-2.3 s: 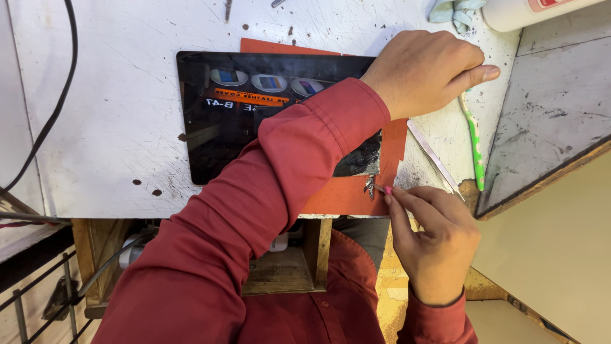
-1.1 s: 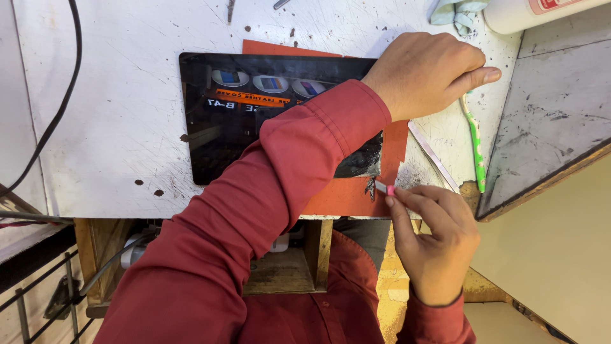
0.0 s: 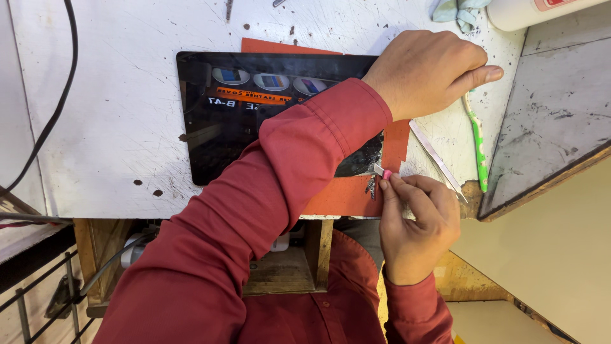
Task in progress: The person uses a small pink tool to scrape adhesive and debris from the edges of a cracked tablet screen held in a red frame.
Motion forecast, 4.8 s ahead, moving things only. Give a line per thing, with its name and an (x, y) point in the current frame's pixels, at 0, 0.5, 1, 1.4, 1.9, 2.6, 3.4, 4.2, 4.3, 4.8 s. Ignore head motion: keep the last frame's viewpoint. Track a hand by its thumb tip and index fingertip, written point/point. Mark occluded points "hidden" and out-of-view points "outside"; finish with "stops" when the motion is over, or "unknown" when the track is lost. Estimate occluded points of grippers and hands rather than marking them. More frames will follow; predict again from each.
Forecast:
right hand: (385, 181)/(393, 178) (387, 180)/(393, 184) (386, 180)/(393, 179) (395, 178)/(405, 177) (390, 182)/(398, 175) (397, 176)/(402, 173) stops

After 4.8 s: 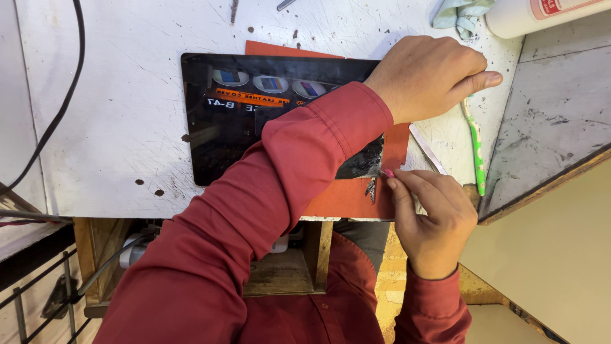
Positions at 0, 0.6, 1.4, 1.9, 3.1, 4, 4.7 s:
small pink blade tool: (389, 174) (345, 219) (403, 228) (403, 227) (410, 221) (395, 198) (393, 190)
left hand: (498, 77)/(457, 85) (500, 73)/(459, 81) (502, 74)/(459, 83) (503, 73)/(461, 82) (403, 41)/(368, 51) (535, 53)/(478, 58) (530, 61)/(472, 72)
right hand: (393, 177)/(399, 172) (322, 214)/(329, 181) (386, 201)/(392, 201) (383, 201)/(386, 198) (405, 226)/(416, 216) (397, 207)/(405, 195) (396, 196)/(402, 188)

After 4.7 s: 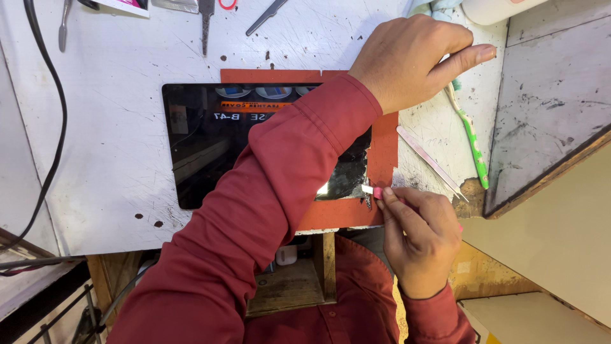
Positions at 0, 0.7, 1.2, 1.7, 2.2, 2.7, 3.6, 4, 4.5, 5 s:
small pink blade tool: (377, 192) (376, 194) (374, 192) (380, 192) (374, 192) (372, 192) (381, 191) (384, 193) (397, 199) (386, 199)
right hand: (381, 198)/(385, 190) (381, 200)/(383, 190) (378, 200)/(383, 191) (386, 199)/(392, 190) (380, 200)/(382, 190) (376, 200)/(381, 191) (385, 198)/(390, 189) (391, 199)/(394, 193) (403, 204)/(402, 202) (391, 205)/(395, 200)

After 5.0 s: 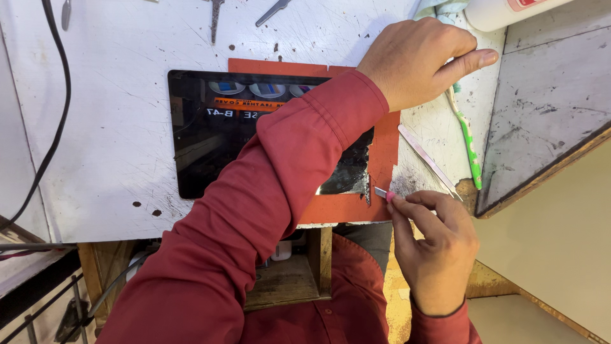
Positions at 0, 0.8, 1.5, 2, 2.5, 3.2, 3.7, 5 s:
small pink blade tool: (390, 196) (390, 210) (386, 196) (374, 191) stops
left hand: (493, 57)/(446, 70) (493, 57)/(448, 70) (489, 58)/(445, 71) (490, 59)/(446, 71) (488, 60)/(444, 74) (488, 62)/(442, 76) (488, 62)/(442, 76) (485, 66)/(438, 80)
right hand: (394, 203)/(398, 197) (363, 211)/(378, 172) (387, 202)/(395, 172) (375, 197)/(381, 181) (371, 195)/(379, 182) (374, 195)/(380, 182) (372, 196)/(378, 183) (369, 196)/(380, 184)

